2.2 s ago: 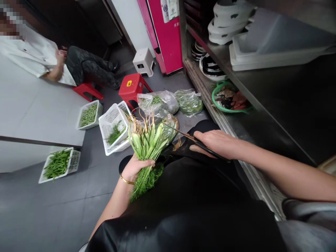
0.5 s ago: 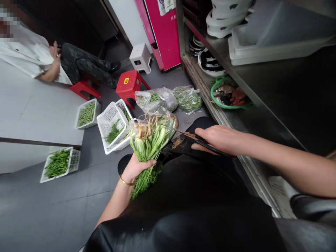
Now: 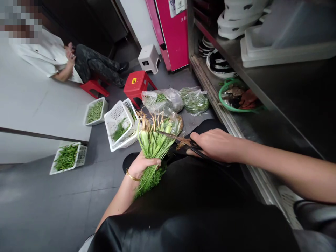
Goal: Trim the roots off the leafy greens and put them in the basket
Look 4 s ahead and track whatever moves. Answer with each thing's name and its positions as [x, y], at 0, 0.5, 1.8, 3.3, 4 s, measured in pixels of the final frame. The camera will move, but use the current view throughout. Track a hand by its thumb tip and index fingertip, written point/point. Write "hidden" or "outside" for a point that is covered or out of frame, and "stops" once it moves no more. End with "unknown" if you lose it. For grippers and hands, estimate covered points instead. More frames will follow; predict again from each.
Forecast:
bunch of leafy greens: [152, 154] [154, 156] [154, 160] [143, 151] [147, 152]
black-handled scissors: [190, 144] [193, 143] [152, 136] [189, 155] [189, 147]
left hand: [162, 162]/[158, 158] [162, 165]/[159, 160] [158, 166]/[163, 154] [152, 153]/[149, 146] [156, 155]/[152, 148]
right hand: [189, 150]/[196, 145] [197, 148]/[203, 140] [156, 147]/[158, 141] [184, 162]/[192, 158] [181, 151]/[189, 150]

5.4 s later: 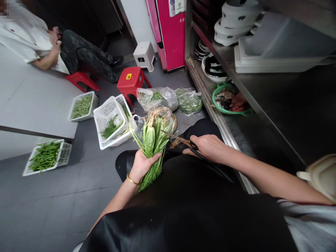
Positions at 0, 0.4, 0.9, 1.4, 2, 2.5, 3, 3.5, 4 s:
bunch of leafy greens: [151, 148] [152, 149] [153, 149] [153, 150] [156, 152] [158, 155] stops
black-handled scissors: [190, 145] [191, 143] [196, 144] [197, 145] [194, 141] [200, 140] [203, 147] [195, 145] [196, 146]
left hand: [162, 153]/[157, 149] [161, 154]/[157, 149] [162, 154]/[157, 149] [162, 156]/[158, 148] [164, 157]/[161, 152] [164, 164]/[163, 152] [164, 162]/[163, 152] stops
right hand: [184, 149]/[194, 146] [185, 149]/[195, 144] [190, 149]/[198, 147] [191, 149]/[201, 147] [188, 148]/[199, 142] [197, 148]/[207, 144] [200, 152]/[208, 148] [189, 152]/[200, 146] [193, 153]/[203, 147]

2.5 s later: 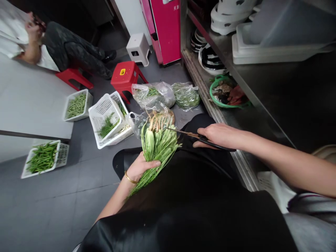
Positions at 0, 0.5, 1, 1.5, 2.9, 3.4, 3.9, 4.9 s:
black-handled scissors: [196, 137] [199, 144] [191, 142] [193, 142] [195, 142] [198, 144] [192, 145] [190, 144]
right hand: [194, 145]/[204, 140] [197, 149]/[205, 144] [186, 150]/[197, 143] [189, 151]/[200, 143] [194, 150]/[203, 140] [196, 148]/[203, 143] [190, 151]/[201, 143] [187, 150]/[197, 143]

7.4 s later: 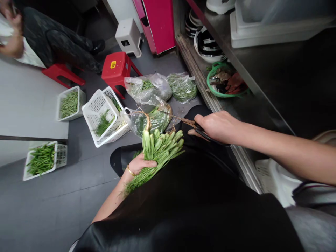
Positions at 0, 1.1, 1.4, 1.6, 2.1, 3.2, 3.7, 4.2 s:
bunch of leafy greens: [155, 155] [153, 156] [155, 157] [154, 158] [156, 158] [158, 159] [134, 156] [127, 146]
black-handled scissors: [195, 126] [192, 135] [200, 139] [201, 146] [193, 149] [188, 133] [186, 137] [130, 137]
left hand: [157, 165]/[160, 157] [159, 164]/[162, 153] [161, 164]/[161, 154] [161, 164]/[162, 155] [162, 163]/[162, 157] [162, 166]/[167, 153] [123, 156]/[134, 163] [135, 149]/[135, 140]
right hand: [192, 131]/[198, 126] [190, 139]/[198, 134] [194, 146]/[205, 144] [196, 155]/[205, 150] [189, 157]/[198, 153] [184, 140]/[194, 138] [181, 149]/[186, 149] [130, 144]/[134, 139]

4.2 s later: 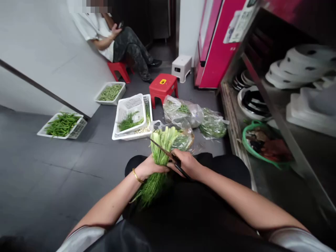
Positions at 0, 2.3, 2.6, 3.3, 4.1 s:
bunch of leafy greens: [159, 161] [130, 125] stops
black-handled scissors: [172, 157] hidden hidden [134, 133] [130, 138]
left hand: [169, 171]/[169, 160] [121, 126]/[120, 124] [125, 122]/[126, 121] [118, 133]/[118, 134] [119, 137]/[119, 140]

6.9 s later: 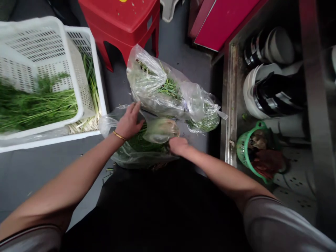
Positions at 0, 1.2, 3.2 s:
black-handled scissors: hidden [204, 140] [192, 147]
left hand: [142, 121]/[140, 103] [151, 137]/[152, 132] [162, 139]/[160, 133]
right hand: [170, 148]/[172, 145] [198, 142]/[204, 145] [190, 152]/[194, 153]

